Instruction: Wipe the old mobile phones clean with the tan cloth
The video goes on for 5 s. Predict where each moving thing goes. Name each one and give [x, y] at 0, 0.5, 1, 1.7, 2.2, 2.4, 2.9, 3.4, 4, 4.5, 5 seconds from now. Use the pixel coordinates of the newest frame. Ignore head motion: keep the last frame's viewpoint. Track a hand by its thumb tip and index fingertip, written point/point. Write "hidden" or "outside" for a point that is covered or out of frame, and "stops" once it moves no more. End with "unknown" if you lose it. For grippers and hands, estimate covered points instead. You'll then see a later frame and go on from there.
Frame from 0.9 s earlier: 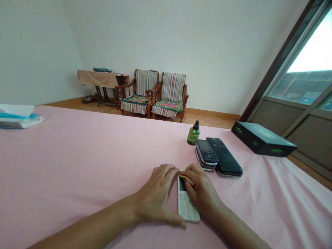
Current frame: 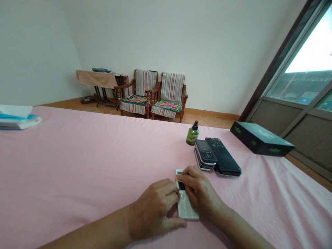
white keypad mobile phone: [185, 196] [187, 196] [187, 197] [188, 195] [188, 195] [188, 195] [187, 195] [186, 194] [192, 200] [185, 196] [184, 194]
small folded tan cloth: [183, 182] [192, 185] [183, 177] [196, 178] [200, 201] [204, 214] [183, 172] [187, 195] [205, 178] [189, 190] [190, 197]
left hand: [187, 231]/[181, 210] [189, 232]/[185, 208] [192, 236]/[186, 208] [190, 235]/[185, 207] [189, 236]/[187, 204] [189, 235]/[187, 204] [189, 229]/[183, 205] [188, 230]/[181, 204] [192, 236]/[193, 189] [188, 231]/[188, 185] [190, 234]/[188, 186]
right hand: [185, 183]/[177, 189] [192, 186]/[184, 192] [184, 178]/[180, 184] [192, 175]/[187, 184] [197, 198]/[192, 208] [204, 213]/[196, 222] [185, 173]/[176, 176] [190, 198]/[181, 205] [203, 179]/[196, 181] [192, 193]/[181, 195] [193, 201]/[187, 208]

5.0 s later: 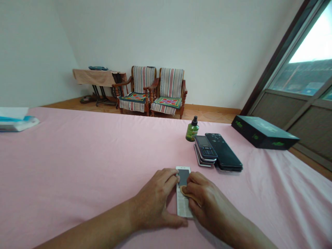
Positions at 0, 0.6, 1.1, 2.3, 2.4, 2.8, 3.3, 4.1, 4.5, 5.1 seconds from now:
white keypad mobile phone: [183, 192] [183, 193] [187, 192] [183, 186] [183, 187] [182, 186] [182, 186] [184, 186] [183, 185] [180, 174]
small folded tan cloth: [189, 195] [181, 196] [204, 186] [194, 186] [193, 186] [187, 189] [192, 188] [195, 191] [194, 191] [192, 180]
left hand: [189, 232]/[187, 184] [188, 233]/[188, 185] [189, 230]/[185, 183] [185, 222]/[182, 179] [184, 221]/[182, 179] [184, 220]/[184, 179] [185, 221]/[184, 180] [183, 219]/[185, 178] [182, 218]/[183, 176] [180, 199]/[179, 167]
right hand: [193, 199]/[186, 206] [186, 197]/[177, 205] [204, 188]/[198, 193] [196, 189]/[186, 192] [195, 189]/[185, 193] [191, 193]/[181, 196] [193, 192]/[184, 194] [197, 195]/[187, 201] [197, 192]/[187, 198] [193, 183]/[183, 184]

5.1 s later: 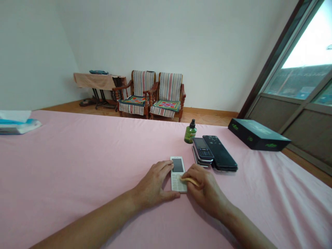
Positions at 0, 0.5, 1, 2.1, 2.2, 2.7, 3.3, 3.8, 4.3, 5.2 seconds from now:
small folded tan cloth: [190, 180] [180, 177] [179, 177] [182, 183] [183, 183] [188, 180] [191, 180] [187, 180] [189, 180] [189, 177]
right hand: [191, 183]/[182, 183] [185, 179]/[174, 180] [184, 180]/[175, 182] [188, 186]/[180, 191] [188, 186]/[179, 189] [191, 182]/[183, 186] [191, 183]/[183, 184] [191, 183]/[181, 183] [191, 183]/[183, 184] [192, 179]/[184, 180]

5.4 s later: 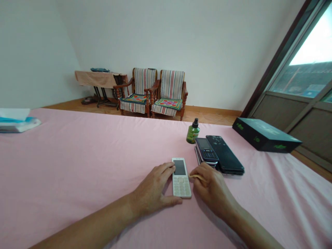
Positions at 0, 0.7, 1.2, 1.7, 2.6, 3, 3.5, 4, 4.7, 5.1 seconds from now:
small folded tan cloth: [196, 176] [196, 186] [198, 186] [188, 180] [184, 184] [183, 186] [185, 187] [180, 188] [185, 185] [181, 185]
left hand: [179, 205]/[179, 168] [179, 204]/[180, 169] [180, 204]/[180, 168] [180, 204]/[181, 168] [184, 215]/[184, 172] [184, 215]/[184, 173] [185, 218]/[185, 173] [186, 215]/[185, 176] stops
right hand: [197, 179]/[190, 182] [199, 191]/[190, 191] [200, 191]/[192, 194] [194, 182]/[184, 185] [188, 185]/[180, 188] [189, 189]/[180, 191] [188, 190]/[179, 193] [186, 191]/[178, 196] [190, 187]/[179, 189] [186, 187]/[175, 191]

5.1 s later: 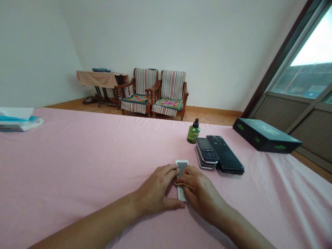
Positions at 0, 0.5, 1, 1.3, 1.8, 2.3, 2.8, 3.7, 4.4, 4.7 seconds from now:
small folded tan cloth: [181, 184] [181, 186] [193, 183] [192, 188] [193, 188] [190, 190] [182, 191] [203, 189] [192, 191] [189, 192]
right hand: [186, 185]/[175, 189] [188, 189]/[178, 193] [195, 187]/[185, 191] [194, 190]/[184, 195] [197, 191]/[188, 195] [193, 191]/[184, 198] [188, 194]/[179, 200] [203, 191]/[194, 196] [194, 193]/[185, 202] [192, 195]/[184, 202]

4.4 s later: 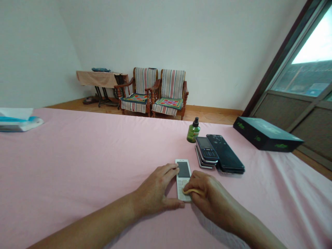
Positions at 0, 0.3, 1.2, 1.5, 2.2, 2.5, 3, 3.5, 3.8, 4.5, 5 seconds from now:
small folded tan cloth: [192, 191] [189, 191] [193, 190] [199, 189] [198, 185] [192, 188] [193, 192] [199, 189] [204, 191] [193, 190] [188, 191]
right hand: [194, 193]/[185, 201] [192, 195]/[183, 201] [197, 194]/[188, 200] [203, 192]/[194, 195] [199, 186]/[190, 193] [198, 188]/[190, 194] [196, 190]/[191, 199] [206, 193]/[195, 200] [204, 193]/[195, 199] [195, 194]/[186, 201] [192, 195]/[187, 204]

